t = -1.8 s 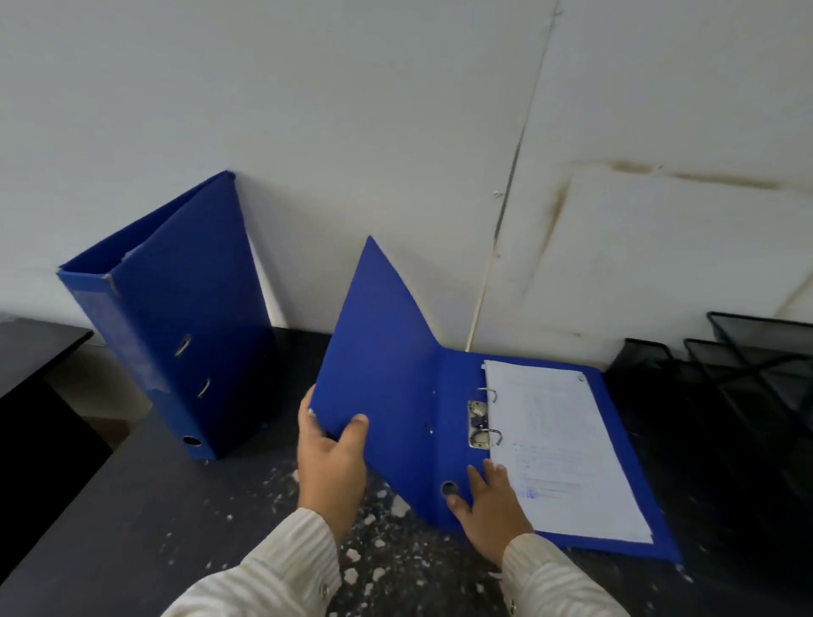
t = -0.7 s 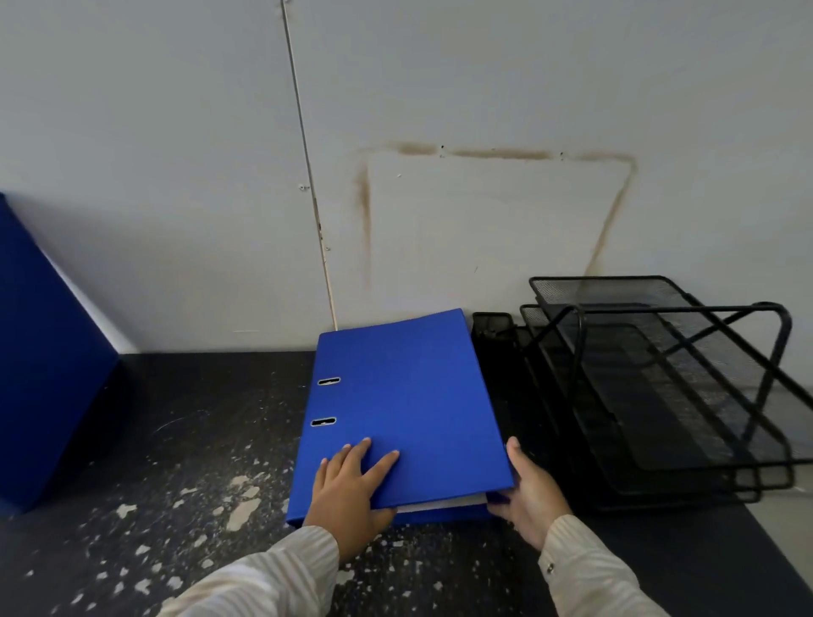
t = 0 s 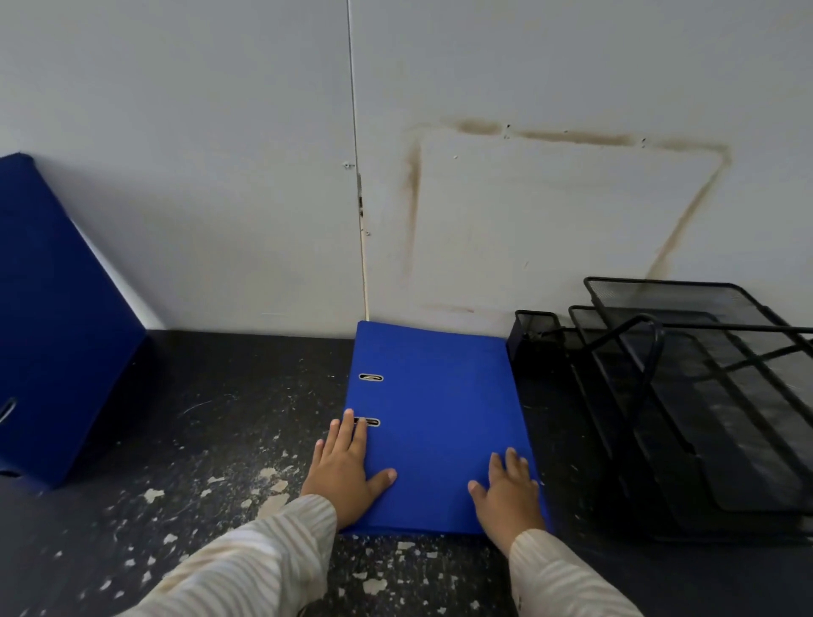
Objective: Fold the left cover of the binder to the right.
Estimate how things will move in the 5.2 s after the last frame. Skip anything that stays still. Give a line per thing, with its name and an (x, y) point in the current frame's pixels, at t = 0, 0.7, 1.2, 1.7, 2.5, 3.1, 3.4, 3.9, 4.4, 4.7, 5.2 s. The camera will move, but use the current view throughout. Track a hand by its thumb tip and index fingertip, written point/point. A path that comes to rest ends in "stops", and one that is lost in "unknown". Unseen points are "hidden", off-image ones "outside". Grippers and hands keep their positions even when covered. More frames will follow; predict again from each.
left hand: (395, 463)/(361, 411) (368, 364)/(369, 367) (365, 364)/(363, 366) (360, 362)/(362, 368) (368, 373)/(364, 372) (377, 375)/(367, 375) (380, 372)/(368, 369) (381, 376)/(357, 371) (380, 409)/(351, 380) (382, 421)/(355, 389) (380, 423)/(355, 398)
right hand: (474, 474)/(499, 447) (389, 396)/(392, 374) (386, 386)/(384, 366) (393, 408)/(394, 385) (394, 391)/(389, 373) (397, 396)/(390, 372) (398, 395)/(391, 372) (397, 397)/(391, 371) (397, 416)/(393, 390) stops

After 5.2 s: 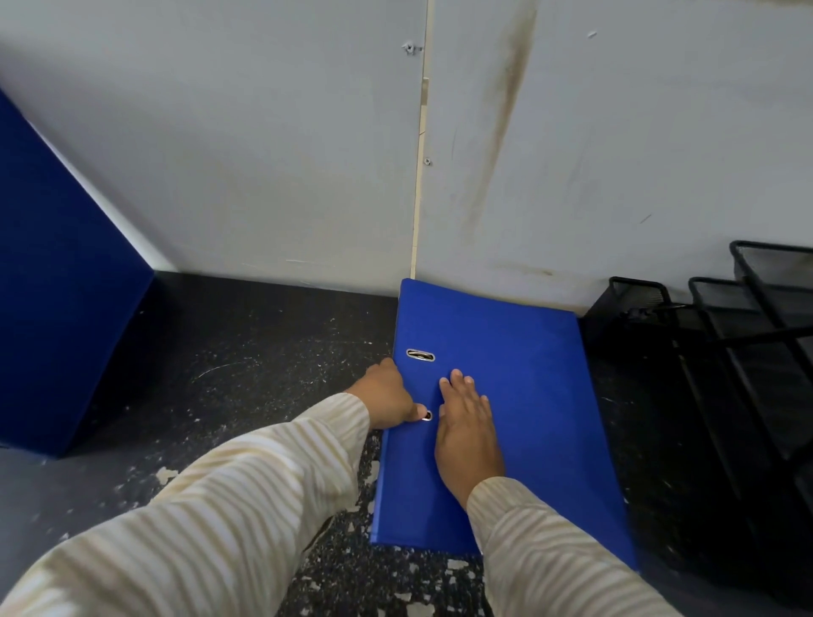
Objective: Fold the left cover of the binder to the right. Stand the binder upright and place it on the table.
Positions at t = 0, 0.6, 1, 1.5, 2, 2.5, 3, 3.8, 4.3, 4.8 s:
blue binder with white spine label: (499, 410) (499, 411) (500, 414) (497, 410) (498, 411) (498, 413) (493, 412) (492, 424) (475, 393) (560, 438)
left hand: (430, 411)/(397, 372) (428, 408)/(413, 335) (427, 407)/(416, 333) (425, 350)/(417, 348) (435, 348)/(410, 347) (433, 347)/(407, 346) (423, 374)/(398, 395) (424, 389)/(431, 399) (427, 441)/(389, 381) (521, 566)/(541, 472)
right hand: (450, 403)/(447, 371) (446, 402)/(446, 370) (439, 394)/(442, 373) (440, 382)/(443, 355) (440, 381)/(444, 353) (437, 381)/(444, 354) (451, 437)/(467, 398) (428, 448)/(467, 405) (372, 483)/(463, 370) (473, 566)/(557, 419)

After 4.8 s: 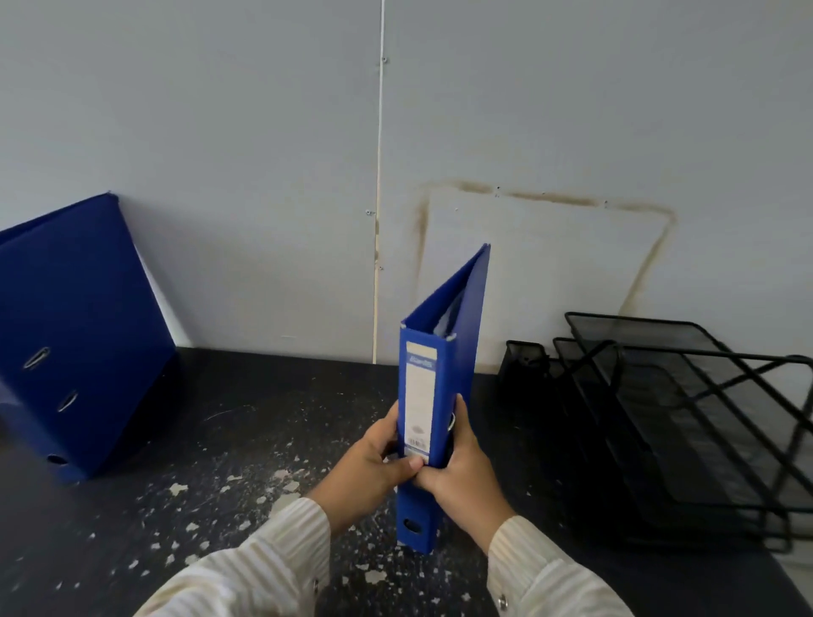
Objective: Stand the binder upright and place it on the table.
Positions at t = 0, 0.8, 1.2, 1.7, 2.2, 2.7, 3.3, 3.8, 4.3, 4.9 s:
blue binder with white spine label: (441, 388) (460, 403) (461, 402) (399, 387) (209, 384) (95, 377) (37, 376) outside outside outside
plain glossy blue binder: (76, 337) (76, 337) (76, 337) (76, 337) (76, 337) (76, 337) (76, 337) (76, 337) (103, 346) (131, 347)
left hand: (424, 458)/(427, 395) (458, 469)/(458, 412) (462, 471)/(456, 415) (406, 462)/(398, 405) (205, 457)/(213, 403) (76, 447)/(95, 391) (22, 433)/(40, 374) outside outside outside
right hand: (400, 470)/(446, 390) (438, 473)/(459, 400) (430, 468)/(460, 399) (372, 457)/(403, 382) (175, 458)/(221, 382) (53, 451)/(108, 378) (15, 434)/(57, 353) outside outside outside

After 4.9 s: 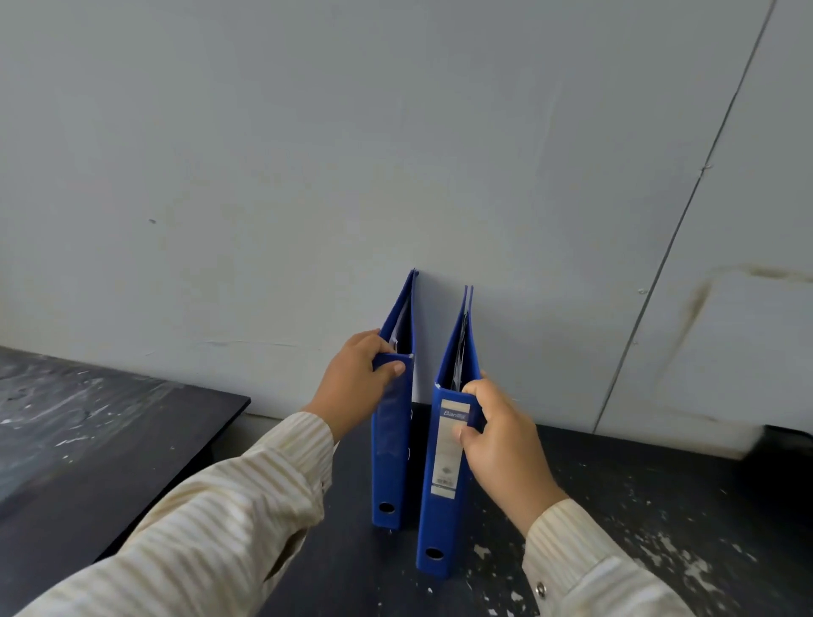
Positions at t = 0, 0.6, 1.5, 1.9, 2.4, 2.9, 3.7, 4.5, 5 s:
blue binder with white spine label: (453, 426) (435, 405) (436, 400) (434, 400) (435, 403) (435, 400) stops
right hand: (454, 418)/(458, 396) (435, 390)/(441, 371) (439, 384)/(444, 368) (439, 382)/(442, 368) (432, 381)/(448, 370) (434, 376)/(446, 368) (428, 376)/(442, 368) stops

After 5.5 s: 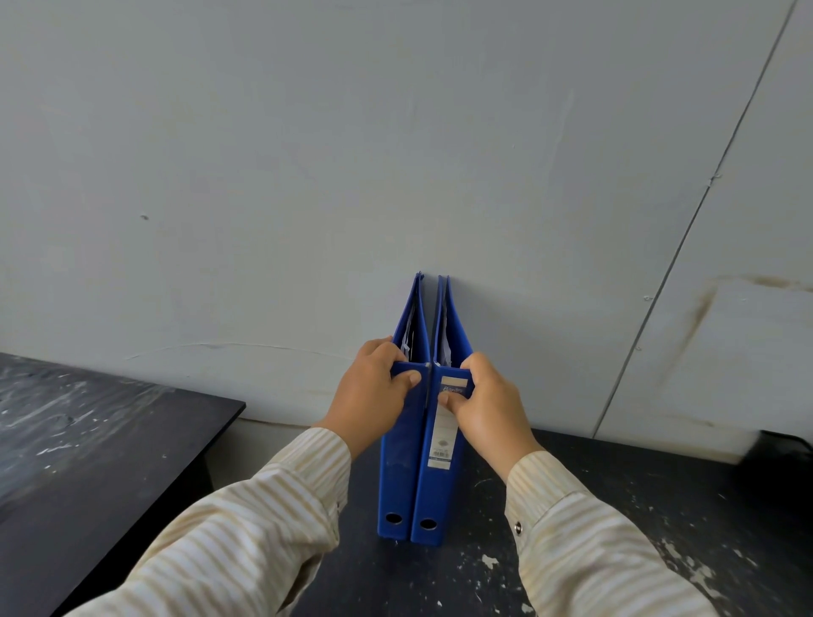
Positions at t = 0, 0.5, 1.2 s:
left hand: (411, 367)/(404, 369) (411, 368)/(405, 370) (418, 374)/(410, 329)
right hand: (441, 387)/(455, 373) (441, 387)/(453, 374) (443, 384)/(454, 343)

